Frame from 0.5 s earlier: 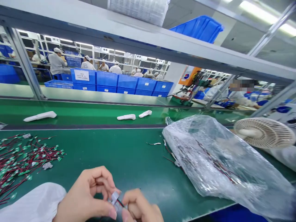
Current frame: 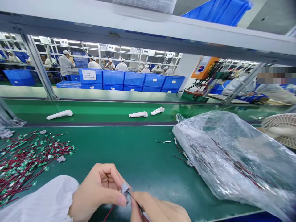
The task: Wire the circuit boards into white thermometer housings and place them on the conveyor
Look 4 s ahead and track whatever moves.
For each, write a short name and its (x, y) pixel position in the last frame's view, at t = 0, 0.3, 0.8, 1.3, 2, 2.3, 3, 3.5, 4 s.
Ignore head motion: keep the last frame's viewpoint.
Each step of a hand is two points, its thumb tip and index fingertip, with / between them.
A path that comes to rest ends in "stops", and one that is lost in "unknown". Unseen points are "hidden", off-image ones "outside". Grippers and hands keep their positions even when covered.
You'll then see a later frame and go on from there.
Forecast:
white thermometer housing: (138, 115) (138, 115) (138, 115) (138, 115) (150, 108) (128, 128) (118, 138) (117, 138) (125, 132)
small circuit board in grey holder: (126, 191) (130, 190) (132, 177) (138, 140) (129, 118) (126, 130) (126, 153) hidden hidden
red and black wire with white sleeve: hidden hidden hidden (132, 133) (121, 111) (121, 125) hidden hidden hidden
left hand: (129, 204)/(119, 188) (131, 196)/(131, 185) (127, 163)/(127, 174) (139, 137)/(143, 145) (128, 114)/(128, 119) (127, 128)/(128, 132) (126, 152)/(129, 156) (124, 152)/(126, 161) (129, 144)/(124, 147)

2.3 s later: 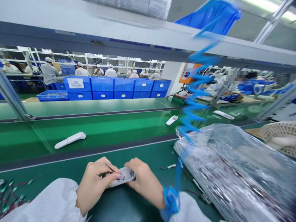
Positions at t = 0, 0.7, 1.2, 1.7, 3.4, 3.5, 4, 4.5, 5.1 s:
white thermometer housing: (120, 177) (105, 220) outside (116, 199) (201, 154) stops
small circuit board in grey holder: (118, 177) (121, 211) hidden hidden hidden hidden hidden hidden hidden
small circuit board in grey holder: hidden hidden hidden hidden (210, 212) (203, 207) outside outside outside
red and black wire with white sleeve: (168, 166) (168, 166) (168, 166) (168, 166) hidden hidden hidden outside outside
left hand: (119, 172)/(121, 181) (120, 208)/(126, 215) (118, 206)/(122, 221) (124, 190)/(118, 192) (211, 216)/(214, 215) (203, 210)/(206, 210) outside outside outside
right hand: (128, 173)/(125, 169) (116, 216)/(113, 206) (119, 216)/(114, 211) (140, 194)/(138, 175) unknown

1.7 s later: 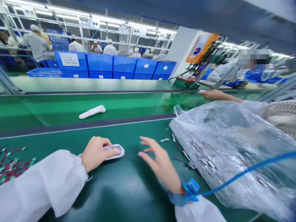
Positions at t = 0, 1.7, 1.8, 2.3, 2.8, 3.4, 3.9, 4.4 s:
white thermometer housing: (111, 152) (213, 112) stops
small circuit board in grey holder: hidden (199, 172) (193, 169) (212, 204) outside outside outside outside
red and black wire with white sleeve: (164, 140) hidden hidden hidden outside outside outside outside
left hand: (121, 152)/(115, 154) (199, 175)/(202, 174) (192, 170)/(195, 171) (207, 207)/(221, 192) outside outside outside outside

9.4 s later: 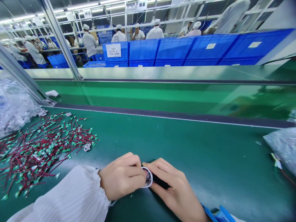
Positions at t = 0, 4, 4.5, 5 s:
white thermometer housing: (144, 178) (197, 98) stops
white thermometer housing: (52, 93) (52, 93) (52, 93) (125, 88)
bunch of circuit boards in grey holders: hidden (63, 104) (188, 160) (182, 156)
left hand: (149, 179)/(143, 187) (92, 110)/(92, 116) (191, 184)/(197, 154) (126, 98)/(126, 96)
right hand: (146, 176)/(139, 170) (231, 177)/(213, 172) outside/(283, 162) (287, 167)/(279, 168)

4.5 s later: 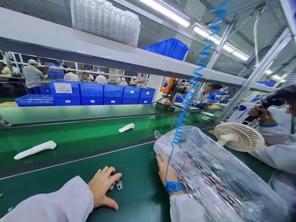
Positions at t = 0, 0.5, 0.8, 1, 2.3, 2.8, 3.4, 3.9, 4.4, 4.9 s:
white thermometer housing: (36, 149) (52, 146) (69, 150) stops
small circuit board in grey holder: hidden (98, 180) (98, 180) (98, 180) outside outside outside outside outside outside
red and black wire with white sleeve: hidden (148, 157) (141, 178) (128, 190) outside outside outside outside outside outside
left hand: (118, 205)/(121, 176) (67, 142)/(69, 139) (94, 179)/(99, 171) (102, 182)/(105, 179) outside outside outside outside outside outside
right hand: (161, 164)/(155, 160) (154, 163)/(153, 164) (143, 179)/(140, 182) (129, 193)/(125, 199) outside outside outside outside outside outside

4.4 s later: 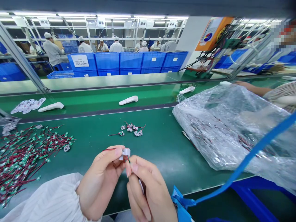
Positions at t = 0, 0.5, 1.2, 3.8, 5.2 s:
white thermometer housing: (129, 100) (129, 100) (129, 100) (142, 92) (96, 177)
small circuit board in grey holder: (125, 154) (125, 153) (137, 175) (100, 142) (114, 174)
red and black wire with white sleeve: (131, 165) (131, 167) (140, 179) (89, 132) hidden
left hand: (121, 148)/(123, 149) (121, 148)/(124, 150) (135, 177)/(135, 175) (98, 134)/(100, 141) (104, 178)/(116, 181)
right hand: (129, 159)/(127, 175) (128, 159)/(126, 173) (145, 165)/(133, 169) (153, 98)/(149, 95) (110, 180)/(106, 170)

